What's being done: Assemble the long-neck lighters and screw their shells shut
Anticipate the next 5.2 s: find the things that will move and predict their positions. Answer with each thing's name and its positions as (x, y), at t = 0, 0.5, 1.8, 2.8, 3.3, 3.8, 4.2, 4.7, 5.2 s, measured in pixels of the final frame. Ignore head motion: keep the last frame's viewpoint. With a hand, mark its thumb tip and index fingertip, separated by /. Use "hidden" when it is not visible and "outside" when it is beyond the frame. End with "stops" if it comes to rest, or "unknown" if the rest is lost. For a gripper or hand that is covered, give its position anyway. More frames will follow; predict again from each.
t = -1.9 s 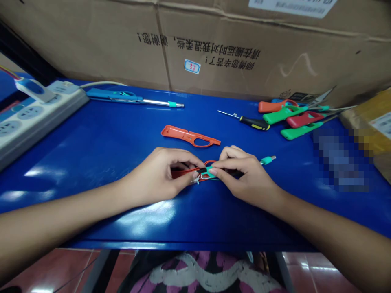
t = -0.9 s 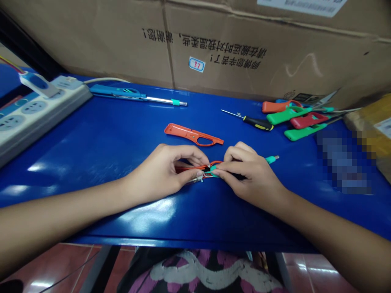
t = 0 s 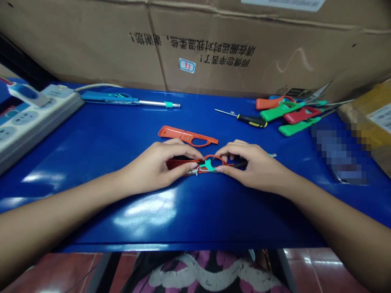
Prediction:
orange long-neck lighter body: (204, 166) (202, 160) (203, 160) (206, 157) (206, 158) (204, 158) (202, 161) (205, 163) (205, 165)
left hand: (196, 166)/(203, 161) (189, 164)/(189, 162) (182, 162)/(184, 163) (191, 177)/(210, 162) (192, 179)/(210, 167) (187, 167)/(202, 160) (186, 162)/(190, 156) (180, 163)/(196, 159) (177, 148)/(189, 138)
right hand: (218, 168)/(215, 163) (219, 162)/(208, 152) (238, 161)/(233, 164) (221, 163)/(215, 154) (222, 161)/(212, 152) (230, 151)/(224, 150) (227, 160)/(231, 165) (232, 161)/(236, 166) (233, 160)/(234, 163)

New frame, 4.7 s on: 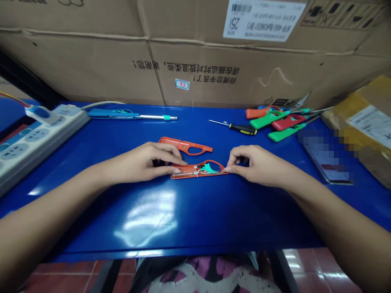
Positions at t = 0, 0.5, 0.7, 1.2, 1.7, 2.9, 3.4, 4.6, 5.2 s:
orange lighter shell half: (185, 146) (185, 146) (184, 146) (189, 158) (191, 155) (198, 171) (197, 170) (197, 169) (199, 162)
left hand: (178, 171)/(192, 166) (175, 157)/(185, 148) (173, 152)/(177, 137) (174, 160)/(189, 152) (175, 156)/(189, 151) (185, 183)/(190, 171) (184, 182)/(189, 173) (189, 178)/(198, 168) (196, 173)/(201, 157)
right hand: (226, 167)/(230, 171) (226, 166)/(228, 169) (225, 157)/(227, 161) (219, 157)/(215, 155) (223, 162)/(220, 159) (229, 174)/(230, 173) (227, 173)/(227, 171) (220, 167)/(216, 167) (215, 171)/(207, 156)

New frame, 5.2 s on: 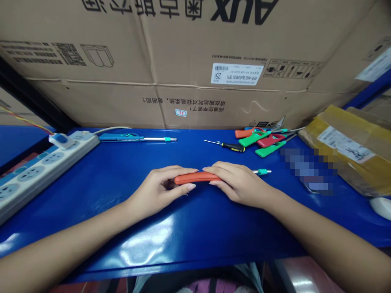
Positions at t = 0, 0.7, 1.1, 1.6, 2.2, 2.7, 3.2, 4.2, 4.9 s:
orange long-neck lighter body: (199, 178) (198, 183) (195, 180) (188, 173) (189, 180) (191, 182) (194, 171) (199, 169) (204, 186)
orange lighter shell half: (197, 177) (196, 181) (192, 178) (184, 172) (186, 178) (187, 180) (191, 171) (196, 170) hidden
black and yellow screwdriver: (229, 146) (229, 146) (229, 146) (229, 146) (229, 146) (229, 146) (229, 146) (229, 146) (237, 136)
left hand: (194, 186)/(198, 172) (189, 192)/(197, 180) (187, 188)/(196, 180) (183, 177)/(184, 175) (189, 183)/(188, 180) (190, 186)/(189, 184) (185, 169)/(188, 165) (181, 166)/(190, 165) (188, 189)/(194, 178)
right hand: (210, 184)/(203, 172) (213, 187)/(204, 178) (221, 183)/(218, 168) (227, 174)/(222, 174) (213, 185)/(216, 185) (212, 184)/(216, 187) (219, 175)/(218, 177) (222, 163)/(219, 164) (240, 140)/(236, 134)

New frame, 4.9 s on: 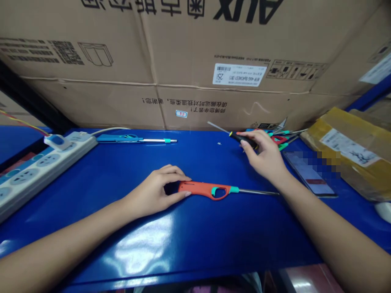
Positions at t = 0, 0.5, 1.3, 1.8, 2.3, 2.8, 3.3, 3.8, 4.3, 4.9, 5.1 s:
orange long-neck lighter body: (205, 190) (213, 196) (223, 198) (215, 198) stops
black and yellow screwdriver: (239, 138) (247, 140) (253, 134) (229, 163) (231, 159) (215, 182) (215, 177) (216, 176) (213, 174) (219, 163) (239, 151)
tiny silver screw: (219, 144) (219, 144) (215, 141) (188, 185) (189, 175) (179, 167) (182, 166) (181, 164) (182, 164) (175, 155) (191, 152)
left hand: (189, 193)/(195, 182) (194, 206)/(199, 191) (200, 212)/(206, 192) (192, 182)/(192, 180) (191, 180)/(191, 173) (172, 162)/(175, 159) (171, 163)/(175, 159) (171, 163)/(175, 158) (170, 163)/(175, 157) (175, 158)/(181, 151) (195, 186)/(196, 168)
right hand: (243, 142)/(238, 137) (245, 139)/(245, 137) (258, 129)/(257, 129) (233, 151)/(233, 154) (237, 148)/(235, 152) (216, 189)/(215, 180) (217, 187)/(216, 176) (219, 185)/(218, 173) (210, 182)/(211, 172) (223, 163)/(222, 157) (246, 143)/(245, 143)

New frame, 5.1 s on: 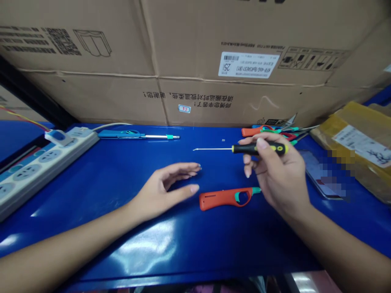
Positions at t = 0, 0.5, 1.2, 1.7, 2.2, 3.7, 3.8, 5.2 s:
black and yellow screwdriver: (248, 150) (249, 174) (236, 178) (236, 177) (235, 179) (228, 178) (221, 174) (218, 180)
tiny silver screw: (194, 150) (211, 202) (205, 203) (206, 203) (205, 204) hidden hidden hidden
left hand: (199, 186)/(200, 166) (207, 211)/(215, 194) (209, 214)/(214, 195) stops
right hand: (255, 141)/(255, 141) (247, 175)/(251, 160) (232, 182)/(236, 167) (232, 179)/(237, 166) (230, 184)/(235, 169) (221, 181)/(215, 163) (227, 172)/(211, 151) (223, 184)/(200, 156)

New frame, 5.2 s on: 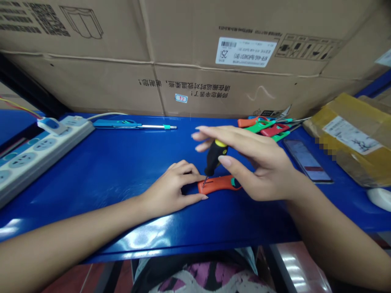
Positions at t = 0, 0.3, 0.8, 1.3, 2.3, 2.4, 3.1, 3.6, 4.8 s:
black and yellow screwdriver: (213, 159) (214, 161) (218, 162) (214, 161) (211, 163) (211, 165) (210, 168) (212, 161) (212, 163)
right hand: (217, 163)/(196, 136) (220, 163)/(194, 141) (212, 169)/(199, 148) (218, 160)/(198, 147) (213, 169)/(195, 155) (213, 169)/(191, 155) (216, 171)/(191, 155) (211, 169)/(194, 151) (217, 163)/(196, 150)

